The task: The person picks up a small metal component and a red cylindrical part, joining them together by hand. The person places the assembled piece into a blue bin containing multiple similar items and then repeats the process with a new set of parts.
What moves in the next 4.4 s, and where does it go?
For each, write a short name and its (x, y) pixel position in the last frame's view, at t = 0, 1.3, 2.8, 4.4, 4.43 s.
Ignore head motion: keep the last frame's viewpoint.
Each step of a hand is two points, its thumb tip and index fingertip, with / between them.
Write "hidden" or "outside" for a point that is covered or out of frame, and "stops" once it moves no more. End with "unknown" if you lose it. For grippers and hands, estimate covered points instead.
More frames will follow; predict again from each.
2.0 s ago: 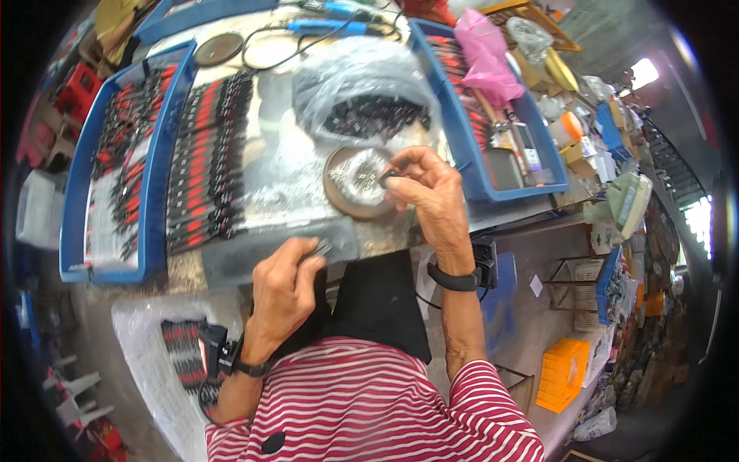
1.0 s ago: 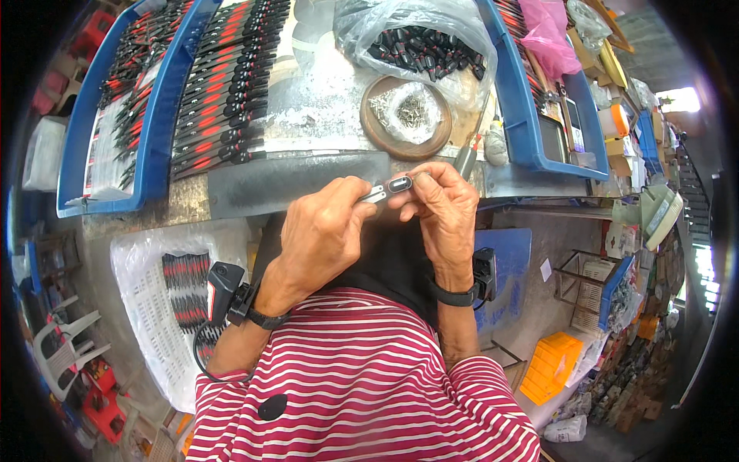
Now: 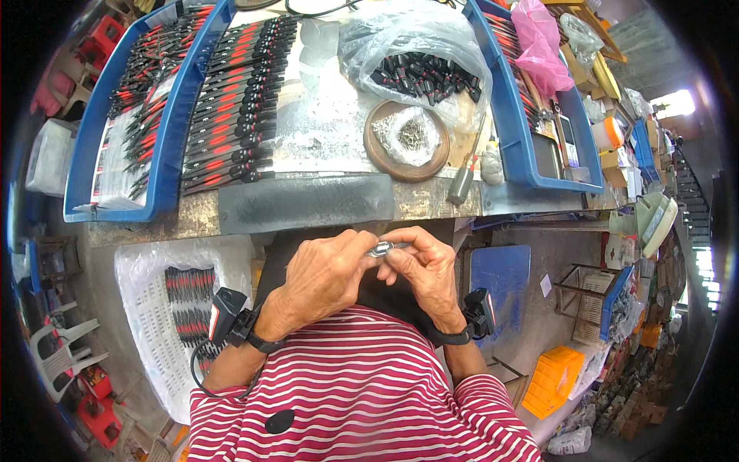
red and black eyeglass temple arm: (372, 252) hidden (350, 218) (364, 204) (364, 205)
small black hinge end piece: (385, 247) (379, 248) (370, 215) (376, 193) (375, 193)
left hand: (366, 262)/(369, 245) (369, 261)/(365, 244) (361, 224)/(361, 206) (371, 207)/(365, 198) (372, 208)/(365, 198)
right hand: (390, 251)/(382, 237) (382, 251)/(383, 241) (432, 151)/(431, 145) (390, 195)/(390, 189) (390, 197)/(391, 190)

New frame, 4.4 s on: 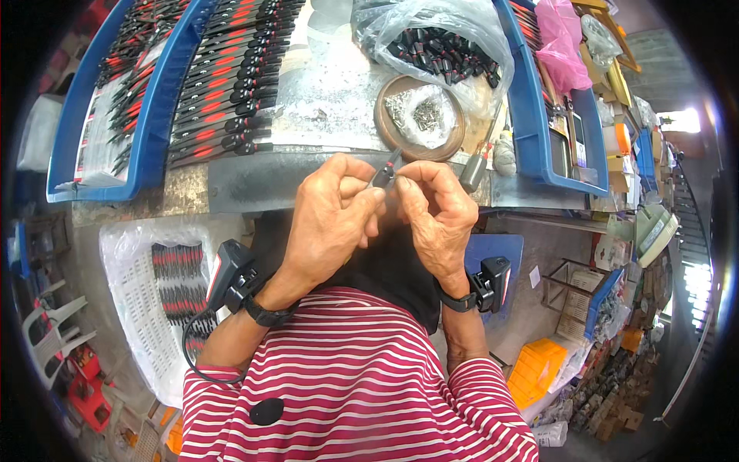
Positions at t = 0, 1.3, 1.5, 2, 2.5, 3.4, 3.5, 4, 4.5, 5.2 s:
red and black eyeglass temple arm: (371, 186) (372, 201) (373, 203) (357, 238) (365, 235) (367, 238) (366, 240) (360, 219) (355, 199) (357, 187)
small black hinge end piece: (385, 174) (390, 190) (385, 196) (390, 206) (393, 207) (394, 211) (394, 211) (383, 197) (368, 190) (372, 176)
left hand: (380, 190)/(373, 179) (383, 208)/(379, 195) (385, 207)/(380, 196) (387, 204)/(379, 212) (387, 202)/(381, 216) (387, 207)/(383, 224) (387, 207)/(383, 222) (376, 202)/(374, 203) (361, 203)/(362, 194) (360, 193)/(363, 185)
right hand: (400, 179)/(402, 172) (402, 189)/(390, 182) (403, 178)/(388, 179) (402, 189)/(391, 197) (404, 188)/(393, 196) (405, 191)/(392, 198) (403, 191)/(391, 200) (437, 129)/(435, 124) (428, 115)/(428, 113) (406, 166)/(405, 162)

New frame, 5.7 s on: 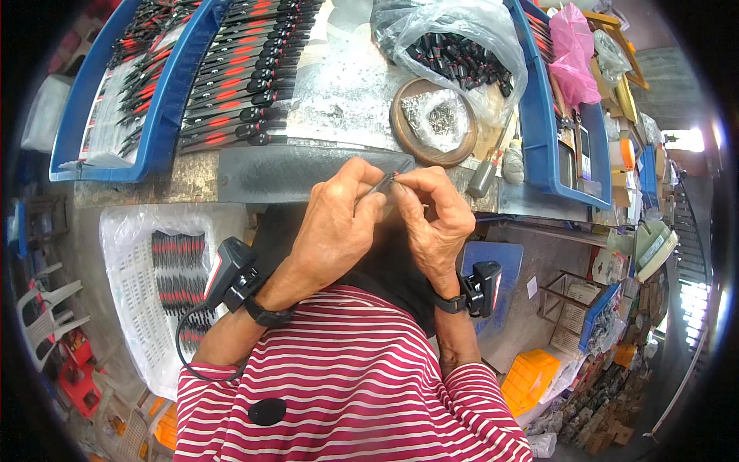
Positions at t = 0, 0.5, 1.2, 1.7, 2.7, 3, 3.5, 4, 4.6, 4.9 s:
red and black eyeglass temple arm: (369, 193) (382, 198) (384, 211) (387, 208) (369, 230) (370, 232) (382, 219) (377, 219) (357, 233) (345, 226)
small black hinge end piece: (388, 180) (400, 186) (398, 205) (401, 202) (398, 205) (399, 208) (394, 212) (393, 211) (372, 232) (357, 228)
left hand: (376, 196)/(378, 185) (381, 207)/(384, 188) (382, 219)/(392, 213) (398, 212)/(397, 203) (391, 199)/(383, 208) (393, 200)/(387, 211) (392, 220)/(389, 213) (375, 223)/(377, 199) (354, 235)/(364, 205) (342, 232)/(354, 195)
right hand: (396, 187)/(400, 180) (399, 195)/(414, 170) (420, 191)/(407, 194) (422, 187)/(409, 192) (409, 188)/(395, 195) (412, 191)/(398, 201) (419, 193)/(398, 198) (399, 207)/(393, 202) (373, 244)/(371, 219) (365, 237)/(357, 216)

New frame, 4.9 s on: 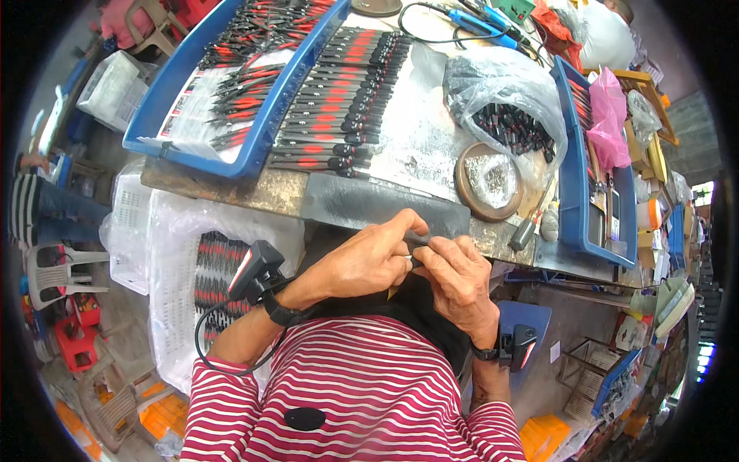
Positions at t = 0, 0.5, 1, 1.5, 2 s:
red and black eyeglass temple arm: (408, 258) (415, 122) (352, 67) stops
small black hinge end piece: (417, 261) (452, 133) (380, 67) (376, 68) (392, 69)
left hand: (405, 262)/(418, 234) (290, 111)/(293, 80) (238, 118)/(241, 103) (242, 139)/(246, 123) (245, 136)/(245, 127)
right hand: (422, 270)/(421, 250) (453, 138)/(461, 132) (382, 75)/(385, 67) (382, 73)/(381, 67) (394, 69)/(398, 59)

